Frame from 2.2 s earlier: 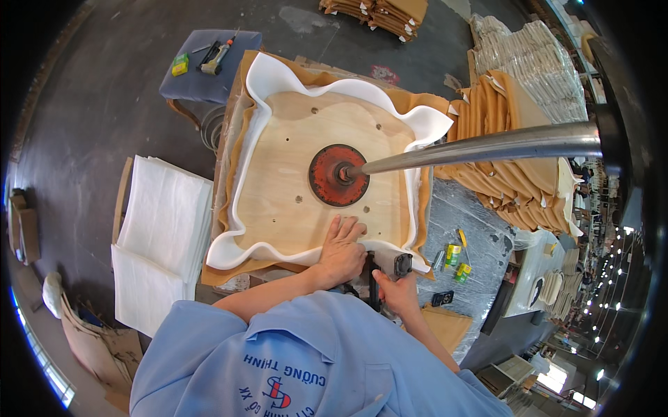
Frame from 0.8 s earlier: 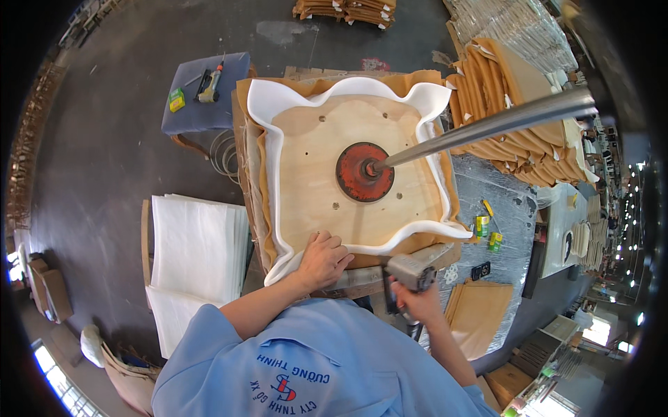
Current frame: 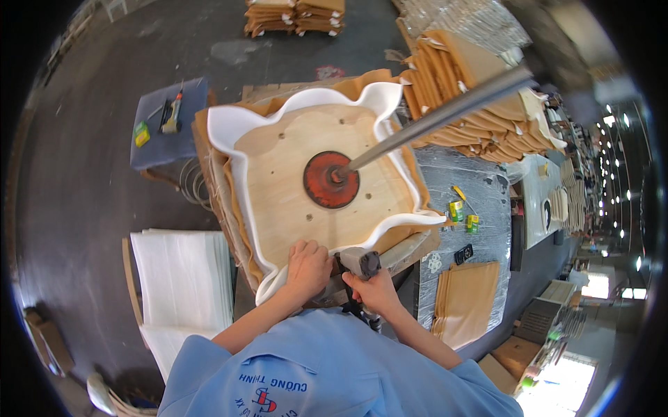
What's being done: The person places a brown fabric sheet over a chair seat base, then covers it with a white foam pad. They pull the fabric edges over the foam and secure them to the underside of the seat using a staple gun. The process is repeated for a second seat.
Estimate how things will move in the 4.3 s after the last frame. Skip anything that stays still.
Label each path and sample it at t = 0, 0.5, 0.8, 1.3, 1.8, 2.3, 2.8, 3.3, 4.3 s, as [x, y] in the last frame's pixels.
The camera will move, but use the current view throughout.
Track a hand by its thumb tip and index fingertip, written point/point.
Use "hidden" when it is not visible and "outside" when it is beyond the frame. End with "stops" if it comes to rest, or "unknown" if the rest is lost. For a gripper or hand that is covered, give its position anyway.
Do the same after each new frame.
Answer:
pneumatic staple gun: [358, 266] [413, 250] [408, 242] [405, 243] [401, 247] [396, 248] [393, 251] [390, 253] [380, 260]
left hand: [332, 260]/[327, 259] [384, 245]/[374, 233] [383, 239]/[378, 236] [380, 243]/[375, 239] [376, 246]/[370, 244] [373, 249]/[366, 245] [369, 249]/[365, 245] [362, 253]/[356, 250] [351, 251]/[349, 251]
right hand: [347, 278]/[352, 272] [402, 253]/[403, 251] [397, 248]/[400, 247] [394, 251]/[398, 245] [389, 257]/[393, 246] [384, 259]/[389, 255] [380, 260]/[387, 255] [376, 263]/[383, 262] [366, 271]/[372, 258]

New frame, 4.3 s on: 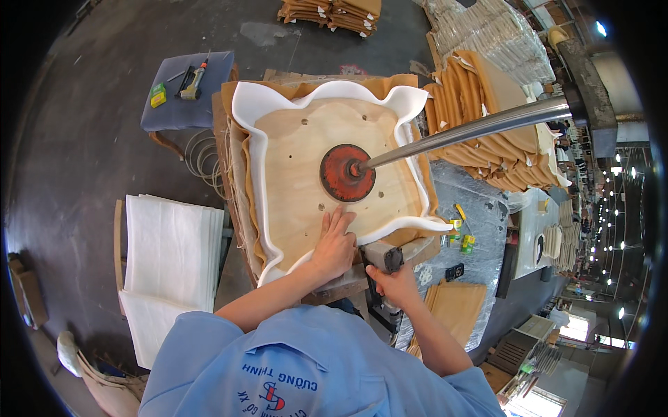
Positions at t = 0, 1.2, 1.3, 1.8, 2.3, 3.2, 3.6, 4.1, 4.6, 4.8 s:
pneumatic staple gun: [381, 260] [368, 264] [365, 264] [433, 254] [350, 324] [402, 278] [400, 267] [396, 257] [396, 250] [398, 246]
plywood seat with white foam and brown fabric: [337, 175] [338, 177] [338, 177] [343, 190] [344, 185] [344, 178] stops
left hand: [353, 247]/[351, 246] [323, 238]/[333, 219] [312, 244]/[320, 226] [238, 200]/[245, 193] [313, 270]/[314, 257] [371, 253]/[365, 250] [376, 242]/[368, 242] [376, 243]/[371, 242] [341, 280]/[333, 268] [321, 277]/[314, 259]
right hand: [367, 268]/[373, 257] [352, 273]/[366, 248] [352, 274]/[366, 247] [414, 259]/[437, 236] [337, 334]/[348, 303] [387, 281]/[403, 260] [388, 272]/[397, 250] [383, 261]/[391, 244] [382, 256]/[393, 237] [384, 252]/[394, 235]

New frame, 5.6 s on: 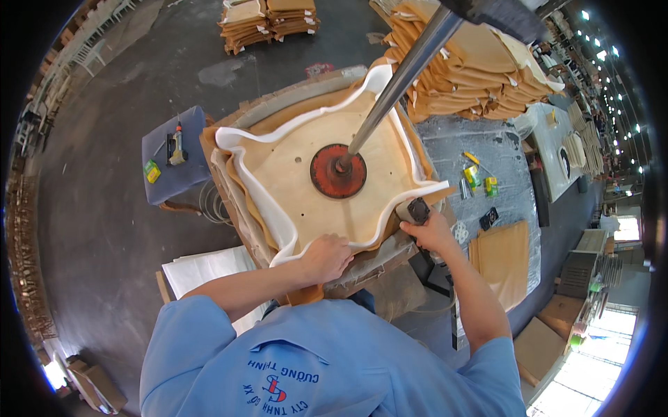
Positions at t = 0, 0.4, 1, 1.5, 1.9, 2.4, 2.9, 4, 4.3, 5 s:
pneumatic staple gun: [414, 215] [386, 264] [370, 254] [408, 259] [417, 230] [412, 218] [412, 217] [406, 227] [413, 235] [399, 233]
left hand: [350, 260]/[342, 260] [348, 245]/[337, 246] [349, 241]/[340, 245] [386, 221]/[375, 224] [387, 216]/[380, 217] [388, 214]/[384, 215] [390, 211]/[383, 210] [384, 217]/[380, 216] [378, 227]/[370, 228] [379, 224]/[375, 222]
right hand: [402, 225]/[409, 204] [372, 275]/[379, 245] [353, 263]/[365, 242] [393, 263]/[406, 238] [406, 236]/[410, 220] [399, 228]/[406, 222] [400, 227]/[408, 223] [394, 236]/[398, 224] [399, 244]/[407, 222] [386, 243]/[392, 227]

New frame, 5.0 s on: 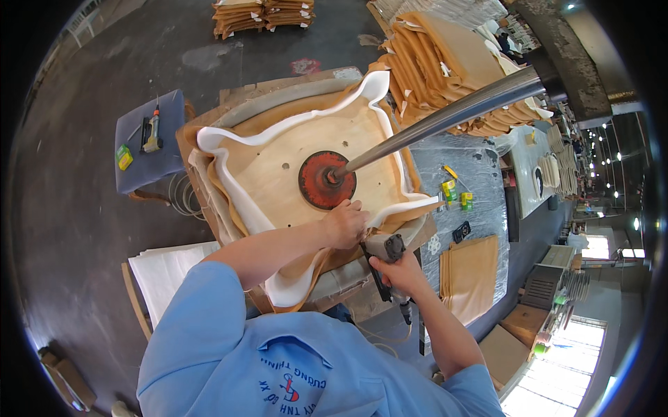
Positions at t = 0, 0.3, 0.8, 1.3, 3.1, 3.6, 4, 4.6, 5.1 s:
pneumatic staple gun: [383, 250] [387, 250] [379, 255] [374, 256] [369, 292] [373, 280] [400, 243] [392, 234] [399, 244]
left hand: [362, 238]/[358, 236] [364, 236]/[358, 231] [358, 243]/[350, 240] [360, 242]/[354, 238] [352, 249]/[346, 245] [352, 232]/[346, 230] [369, 227]/[365, 223] [368, 224]/[365, 222] [266, 253]/[268, 241]
right hand: [370, 259]/[376, 242] [373, 259]/[381, 236] [365, 264]/[372, 244] [360, 268]/[366, 251] [355, 300]/[371, 275] [360, 284]/[371, 262] [386, 247]/[390, 247] [378, 245]/[385, 236] [389, 247]/[404, 221]

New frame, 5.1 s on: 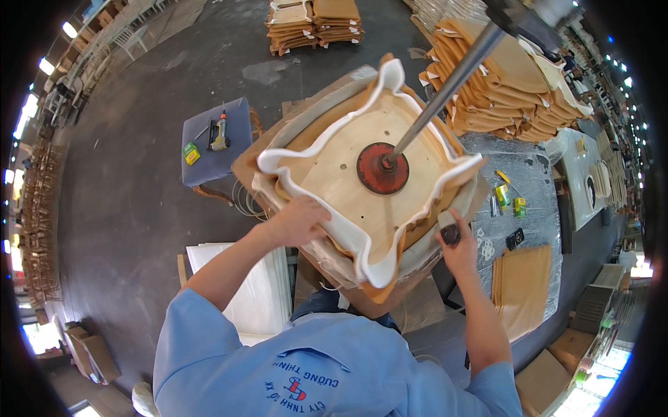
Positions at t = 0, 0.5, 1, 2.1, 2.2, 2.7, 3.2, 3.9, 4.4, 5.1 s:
pneumatic staple gun: [449, 230] [429, 276] [439, 259] [434, 237] [433, 234] [436, 227] [440, 235] [407, 251] [421, 253] [445, 233]
left hand: [324, 232]/[326, 221] [381, 245]/[376, 244] [409, 244]/[402, 242] [410, 239]/[406, 238] [406, 242]/[401, 239] [370, 264]/[362, 258] [383, 250]/[377, 252] [383, 251]/[380, 250] [388, 215]/[387, 214] [421, 231]/[416, 227]
right hand: [440, 234]/[453, 207] [417, 281]/[428, 255] [425, 267]/[435, 241] [420, 242]/[427, 226] [420, 240]/[426, 226] [422, 234]/[430, 233] [424, 241]/[433, 223] [390, 256]/[401, 238] [406, 256]/[411, 254] [433, 238]/[437, 241]

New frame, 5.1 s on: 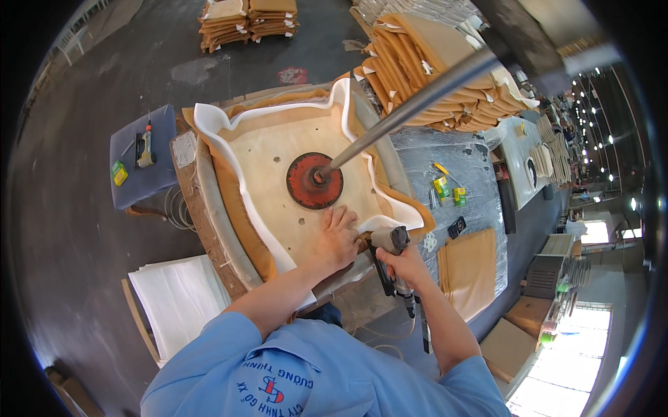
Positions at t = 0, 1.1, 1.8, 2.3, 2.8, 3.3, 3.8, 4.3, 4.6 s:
pneumatic staple gun: [387, 244] [373, 248] [367, 251] [362, 251] [363, 259] [359, 259] [354, 260] [376, 259] [427, 247]
plywood seat with white foam and brown fabric: [308, 186] [309, 187] [309, 186] [311, 185] [308, 185] [309, 186] [306, 182] [294, 190] [300, 194]
left hand: [361, 242]/[355, 238] [351, 250]/[349, 243] [343, 250]/[340, 243] [337, 249]/[340, 243] [334, 250]/[335, 245] [334, 249]/[336, 247] [338, 240]/[337, 239] [301, 257]/[303, 251] [222, 227]/[226, 221]
right hand: [375, 251]/[379, 251] [362, 258]/[369, 253] [353, 262]/[361, 258] [348, 263]/[359, 264] [348, 272]/[357, 273] [345, 268]/[354, 273] [337, 274]/[349, 267] [374, 268]/[379, 239] [408, 256]/[430, 226]

